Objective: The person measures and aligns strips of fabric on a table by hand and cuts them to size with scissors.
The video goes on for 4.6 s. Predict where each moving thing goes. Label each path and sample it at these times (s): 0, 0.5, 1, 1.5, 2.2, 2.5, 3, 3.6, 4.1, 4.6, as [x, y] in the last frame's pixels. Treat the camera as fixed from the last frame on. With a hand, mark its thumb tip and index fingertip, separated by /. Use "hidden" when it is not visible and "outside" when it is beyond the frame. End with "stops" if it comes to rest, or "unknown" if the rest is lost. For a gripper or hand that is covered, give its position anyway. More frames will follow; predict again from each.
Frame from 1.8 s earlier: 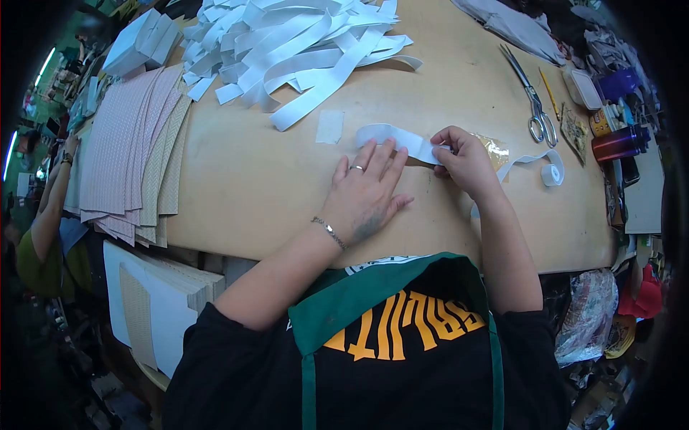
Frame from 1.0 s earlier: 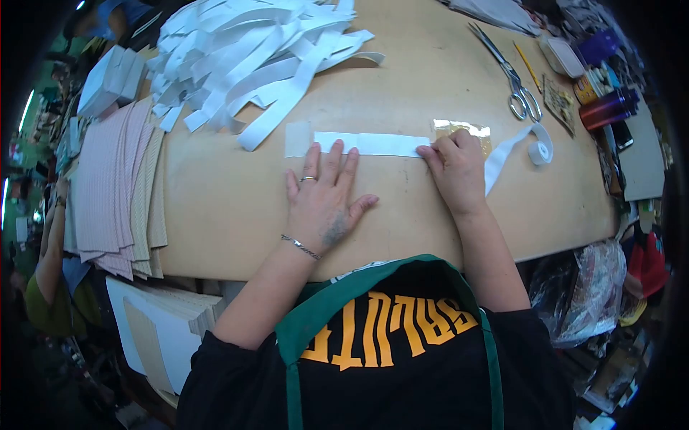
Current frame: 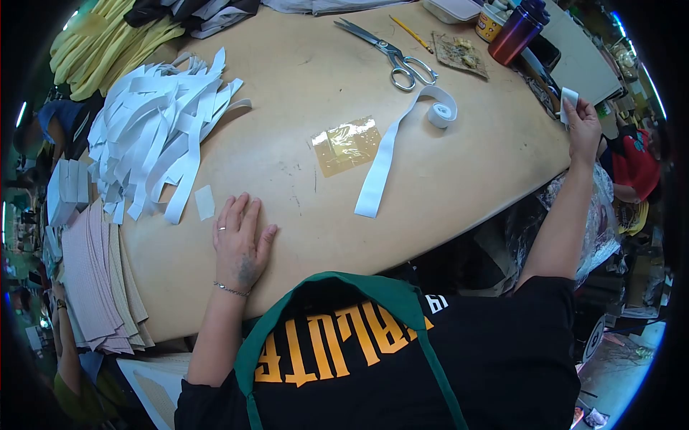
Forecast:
short white elastic strip: [568, 102] [549, 117] stops
roll of white elastic band: [407, 111] [406, 114] [406, 126] [363, 146] [346, 139] [339, 131] [328, 142] [303, 150] [304, 150] [301, 159]
left hand: [274, 229]/[257, 201] [398, 217]/[389, 169] [354, 201]/[367, 173] [277, 201]/[288, 181] [234, 189]/[239, 179] [240, 192]/[237, 175] [202, 216]/[197, 205] [212, 226]/[212, 208] [214, 225]/[215, 205] [211, 221]/[214, 202]
right hand: [565, 97]/[567, 93] [520, 130]/[545, 123] [427, 115]/[449, 97] [415, 122]/[417, 101] [428, 118]/[426, 97] [429, 118]/[422, 93] [234, 186]/[239, 179] [223, 188]/[233, 178] [223, 187]/[233, 180] [305, 157]/[316, 141]

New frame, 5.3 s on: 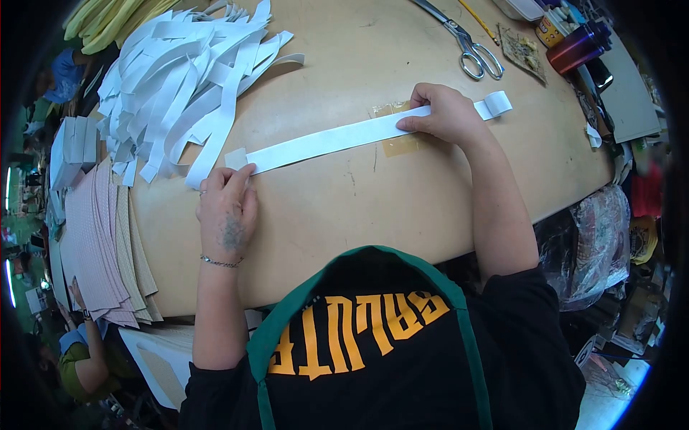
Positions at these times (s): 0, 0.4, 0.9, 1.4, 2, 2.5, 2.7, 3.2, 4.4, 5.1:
roll of white elastic band: [382, 128] [388, 125] [396, 129] [398, 125] hidden hidden hidden hidden [463, 113] [463, 113]
large silver scissors: [461, 38] [461, 38] [456, 32] [475, 33] [446, 250] [429, 228] [423, 211] [419, 195] [553, 108] [536, 92]
white elastic strip: hidden hidden hidden hidden hidden hidden hidden hidden [281, 154] [268, 78]
left hand: [248, 188]/[249, 167] [379, 127]/[366, 90] [376, 124]/[360, 85] [376, 124]/[359, 85] unknown
right hand: [404, 127]/[421, 114] [402, 127]/[417, 113] [469, 59]/[480, 57] [496, 48]/[499, 59] [456, 297]/[453, 305] [435, 265]/[439, 286] [425, 248]/[433, 274] [418, 226]/[429, 259] [537, 132]/[553, 149] [526, 117]/[544, 119]

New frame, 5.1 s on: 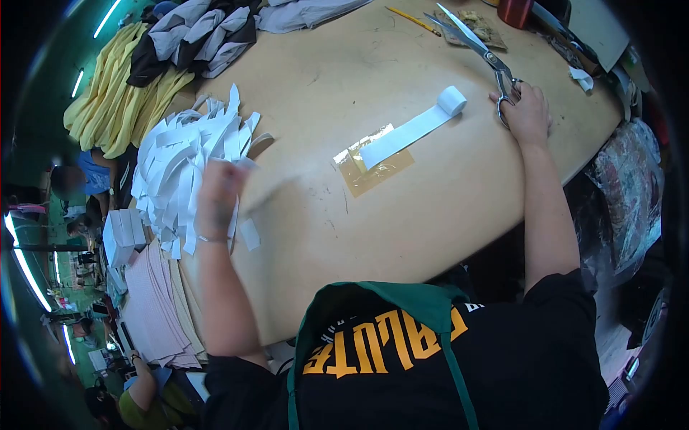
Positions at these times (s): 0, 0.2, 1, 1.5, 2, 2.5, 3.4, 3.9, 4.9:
roll of white elastic band: [420, 126] [420, 126] [364, 172] [347, 184] [336, 189] [316, 190] [308, 195] [299, 200] [320, 188]
white elastic strip: [243, 166] [185, 123] hidden hidden hidden hidden hidden hidden hidden
left hand: [243, 173]/[233, 172] [192, 130]/[178, 128] [318, 199]/[311, 208] [289, 219]/[286, 229] [282, 222]/[276, 225] [255, 251]/[251, 247] [258, 252]/[254, 248] [259, 250]/[256, 243] [270, 249]/[268, 234]
right hand: [494, 96]/[515, 89] [493, 96]/[514, 89] [419, 151]/[393, 135] [403, 155]/[395, 145] [317, 203]/[309, 196] [274, 228]/[264, 227] [274, 230]/[261, 229] [271, 231]/[260, 228] [372, 173]/[360, 170]

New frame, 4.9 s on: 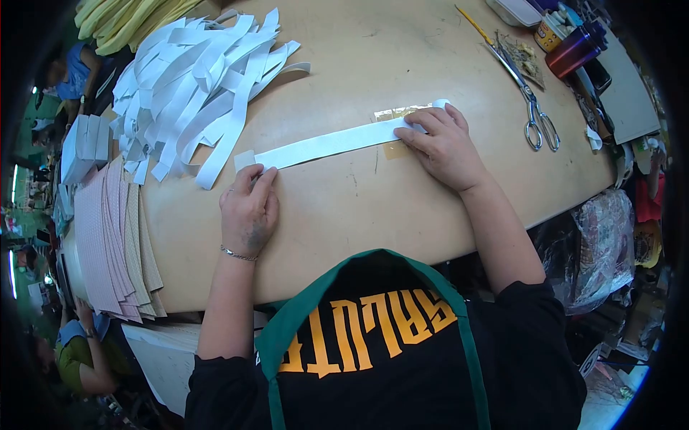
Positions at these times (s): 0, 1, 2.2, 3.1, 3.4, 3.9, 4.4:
roll of white elastic band: [357, 138] [390, 130] hidden hidden hidden [452, 118] [452, 118]
large silver scissors: [529, 97] [528, 96] [434, 242] [415, 199] [414, 197] [426, 198] [517, 101]
left hand: [269, 191]/[273, 172] [378, 127]/[353, 91] unknown
right hand: [413, 142]/[402, 135] [536, 127]/[547, 120] [444, 289]/[445, 294] [416, 222]/[427, 260] [413, 227]/[429, 262] [427, 238]/[435, 259] [520, 133]/[531, 136]

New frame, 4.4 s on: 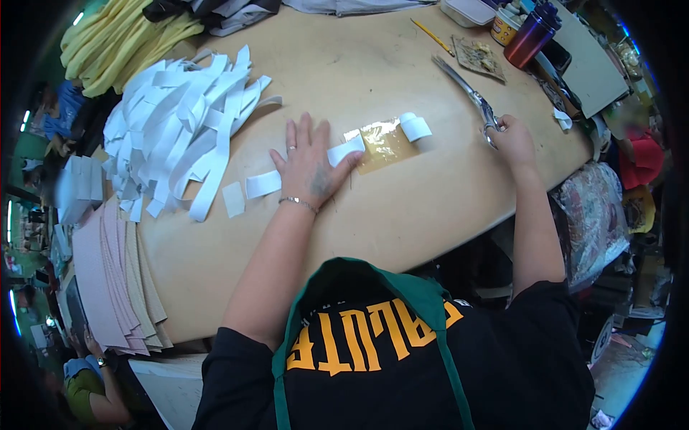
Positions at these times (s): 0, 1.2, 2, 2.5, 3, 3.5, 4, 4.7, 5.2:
roll of white elastic band: [415, 127] [398, 147] [409, 155] [426, 89] [335, 167] [286, 169] [376, 154] [298, 157] [294, 157]
large silver scissors: [477, 100] [462, 97] stops
left hand: [354, 155]/[322, 127] [385, 148]/[381, 130] [369, 135]/[370, 114] [432, 21]/outside [176, 119]/[187, 89] [211, 118]/[238, 72] [296, 177]/[293, 166] [228, 213]/[227, 204] [233, 214]/[234, 204]
right hand: [485, 129]/[496, 130] [400, 162]/[394, 126] [464, 163]/[452, 119] [388, 207]/[379, 182] [459, 181]/[427, 148] [336, 224]/[348, 190] [446, 119]/[452, 96] [266, 203]/[251, 196] [269, 199]/[249, 196]

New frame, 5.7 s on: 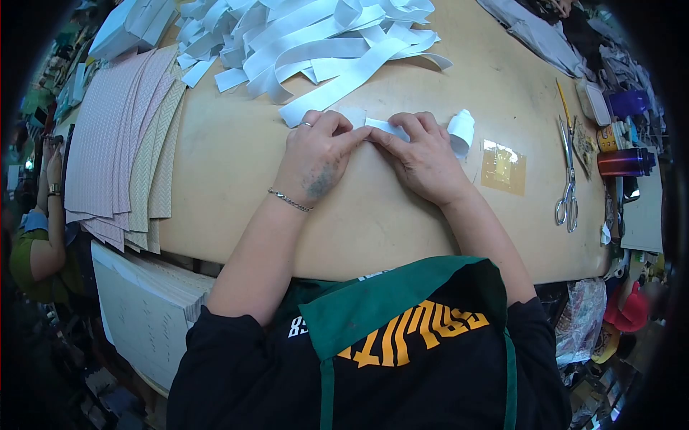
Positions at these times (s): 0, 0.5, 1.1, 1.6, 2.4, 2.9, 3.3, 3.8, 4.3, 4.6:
roll of white elastic band: [454, 133] [433, 143] [456, 149] [449, 149] [441, 147] [449, 149] [460, 152] [489, 161] stops
left hand: [348, 145]/[361, 135] [344, 142]/[362, 131] [349, 139]/[367, 131] [348, 140]/[366, 132] [346, 146]/[363, 135] [346, 143]/[366, 133] [391, 134]/[403, 120] [478, 183]/[480, 168] [484, 183]/[489, 170] [486, 190]/[494, 169]
right hand: [392, 152]/[373, 131] [487, 157]/[492, 150] [510, 167]/[512, 158] [512, 179]/[505, 165] [509, 179]/[505, 163] [507, 179]/[505, 167] stops

